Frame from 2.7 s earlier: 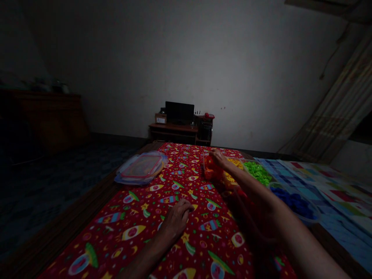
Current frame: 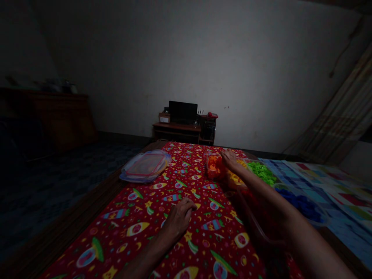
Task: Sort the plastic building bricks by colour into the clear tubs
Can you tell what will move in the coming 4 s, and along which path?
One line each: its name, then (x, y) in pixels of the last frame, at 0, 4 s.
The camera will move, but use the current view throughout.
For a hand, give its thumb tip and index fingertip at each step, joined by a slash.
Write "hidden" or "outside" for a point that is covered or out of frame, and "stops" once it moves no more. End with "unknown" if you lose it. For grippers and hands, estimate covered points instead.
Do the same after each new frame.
left hand: (190, 208)/(197, 211) (154, 173)/(151, 170)
right hand: (225, 158)/(221, 158) (243, 220)/(229, 215)

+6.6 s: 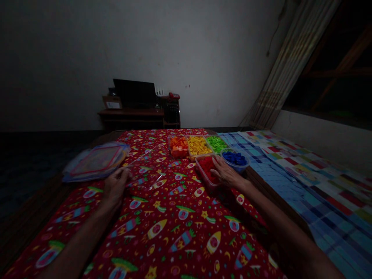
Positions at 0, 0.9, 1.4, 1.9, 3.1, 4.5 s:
clear tub of red bricks: (210, 171) (211, 171) (212, 172) (213, 171) (189, 183) (189, 183)
clear plastic lid: (146, 172) (146, 172) hidden hidden (187, 178) (179, 143)
right hand: (212, 173)/(210, 162) (213, 181)/(212, 170) (204, 177)/(199, 169) (227, 184)/(221, 182) (203, 181)/(203, 187) (190, 143)/(190, 144)

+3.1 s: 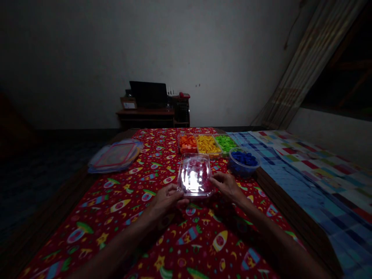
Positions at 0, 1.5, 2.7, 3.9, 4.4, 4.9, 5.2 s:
clear tub of orange bricks: (188, 144) (188, 144) (181, 148) (179, 149) (181, 146) stops
clear plastic lid: (195, 175) (188, 141) (181, 144) (179, 144) (181, 142) stops
pink-rimmed rectangular lid: (116, 154) (116, 154) (116, 154) (116, 154) (116, 154) (114, 155) (113, 136)
left hand: (185, 190)/(180, 193) (183, 144)/(179, 149) (176, 147)/(174, 153) (168, 135)/(169, 132) (126, 171)/(127, 162) (117, 160)/(116, 161) (94, 141)/(89, 137)
right hand: (210, 179)/(210, 185) (198, 141)/(199, 142) (181, 143)/(180, 139) (181, 136)/(181, 138) (206, 154)/(201, 155) (216, 169)/(210, 167) (214, 165)/(207, 161)

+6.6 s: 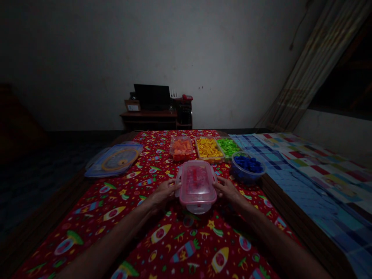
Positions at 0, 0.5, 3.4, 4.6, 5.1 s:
clear tub of red bricks: (197, 191) (216, 188) (217, 192) stops
clear tub of orange bricks: (181, 150) (181, 150) (181, 150) (180, 150) (173, 151)
clear plastic lid: (181, 145) (181, 145) (181, 145) (180, 145) (173, 146)
pink-rimmed rectangular lid: (196, 184) (216, 180) (216, 186) stops
round yellow-rimmed lid: (120, 160) (120, 160) (255, 172) (259, 173) (259, 173)
left hand: (185, 183)/(184, 181) (205, 183)/(207, 185) (242, 167)/(233, 170) (174, 149)/(170, 153) (165, 150)/(162, 154)
right hand: (211, 183)/(207, 181) (230, 177)/(223, 170) (268, 168)/(268, 173) (197, 154)/(195, 152) unknown

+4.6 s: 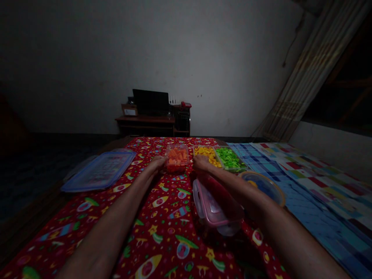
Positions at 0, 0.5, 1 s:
clear tub of orange bricks: (177, 160) (169, 161) (168, 160)
clear tub of yellow bricks: (207, 159) (203, 159) (199, 159)
clear plastic lid: (177, 154) (169, 155) (168, 155)
left hand: (170, 158)/(165, 163) (160, 159)/(157, 164) (144, 159)/(144, 163)

